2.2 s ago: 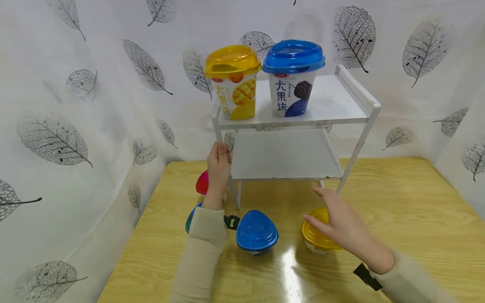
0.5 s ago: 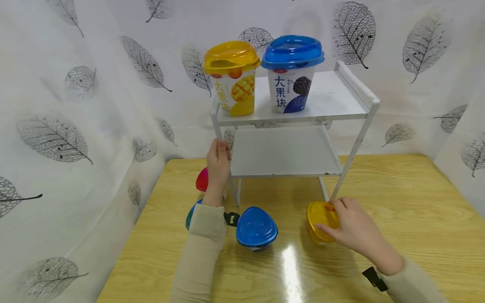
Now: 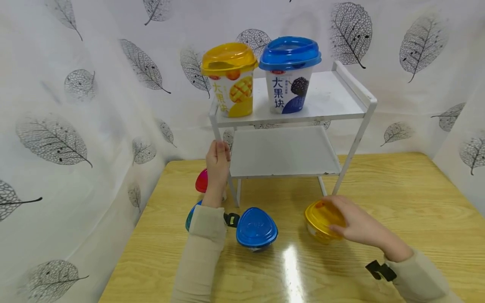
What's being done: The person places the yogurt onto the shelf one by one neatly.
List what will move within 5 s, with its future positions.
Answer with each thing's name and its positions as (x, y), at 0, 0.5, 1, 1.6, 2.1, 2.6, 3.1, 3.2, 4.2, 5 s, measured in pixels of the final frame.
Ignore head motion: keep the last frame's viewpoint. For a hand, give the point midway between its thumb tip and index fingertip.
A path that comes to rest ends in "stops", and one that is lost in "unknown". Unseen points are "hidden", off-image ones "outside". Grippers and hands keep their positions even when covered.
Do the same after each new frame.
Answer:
yellow-lidded mango yogurt cup: (324, 221) (322, 222) (323, 220) (327, 219) (328, 219) (328, 220) (328, 219) (328, 219) (337, 206) (366, 174)
right hand: (324, 213) (323, 211) (324, 213) (333, 212) (341, 219) (331, 226) (327, 226) (327, 226) (335, 216) (355, 188)

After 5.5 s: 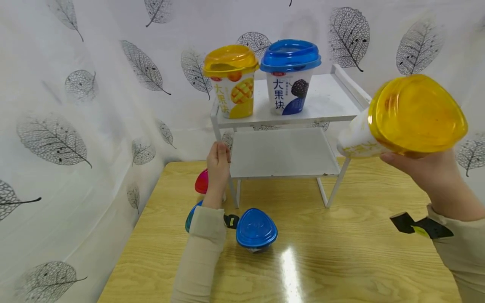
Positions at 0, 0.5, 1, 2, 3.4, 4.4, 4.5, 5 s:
yellow-lidded mango yogurt cup: (407, 119) (409, 74) (376, 69) (353, 74) stops
left hand: (224, 147) (224, 148) (225, 148) (224, 149) (224, 165) (256, 219) (256, 217) (250, 221)
right hand: (385, 137) (384, 92) (365, 83) (355, 71) (353, 133) stops

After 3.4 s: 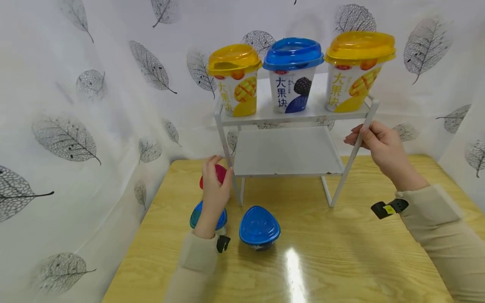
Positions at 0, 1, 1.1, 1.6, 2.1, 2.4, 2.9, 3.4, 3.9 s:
blue-lidded blackberry yogurt cup: (259, 228) (262, 223) (263, 222) (262, 223) (262, 224) (265, 222) (281, 205) (278, 167) (275, 152)
left hand: (228, 163) (259, 216) (259, 215) (253, 219) (256, 224) (260, 223) (275, 206) (271, 170) (268, 157)

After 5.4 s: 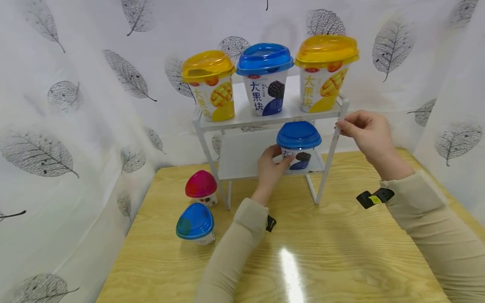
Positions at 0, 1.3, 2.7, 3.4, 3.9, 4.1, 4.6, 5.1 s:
blue-lidded blackberry yogurt cup: (299, 145) (311, 141) stops
left hand: (288, 151) (285, 165) (198, 212) (191, 214) (194, 219) (194, 220) (189, 222) (190, 232)

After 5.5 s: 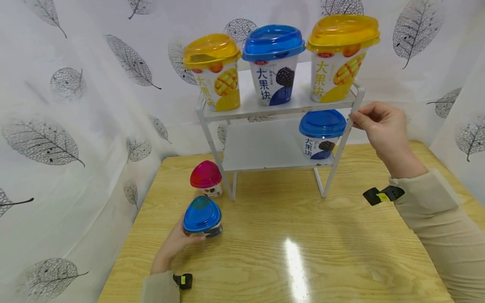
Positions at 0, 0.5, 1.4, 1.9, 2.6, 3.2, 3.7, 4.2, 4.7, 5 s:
blue-lidded blackberry yogurt cup: (203, 216) (203, 217) (230, 206) (254, 183) (267, 144) (277, 139) stops
left hand: (199, 221) (200, 219) (228, 209) (252, 187) (260, 149) (271, 142) (273, 141) (270, 146) (250, 166) (218, 174)

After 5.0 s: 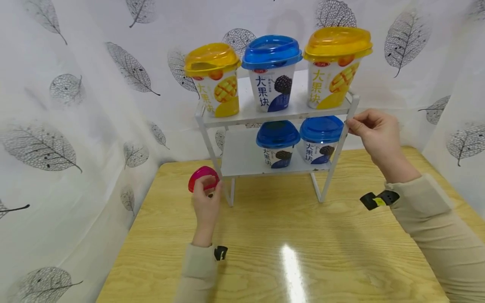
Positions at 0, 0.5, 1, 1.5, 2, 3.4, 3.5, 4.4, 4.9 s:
pink-lidded yogurt cup: (205, 183) (207, 185) (206, 185) (209, 187) (210, 189) (208, 194) (208, 195) stops
left hand: (217, 179) (203, 176) (203, 182) (206, 186) (211, 184) (206, 183) (206, 183) (197, 191) (201, 193)

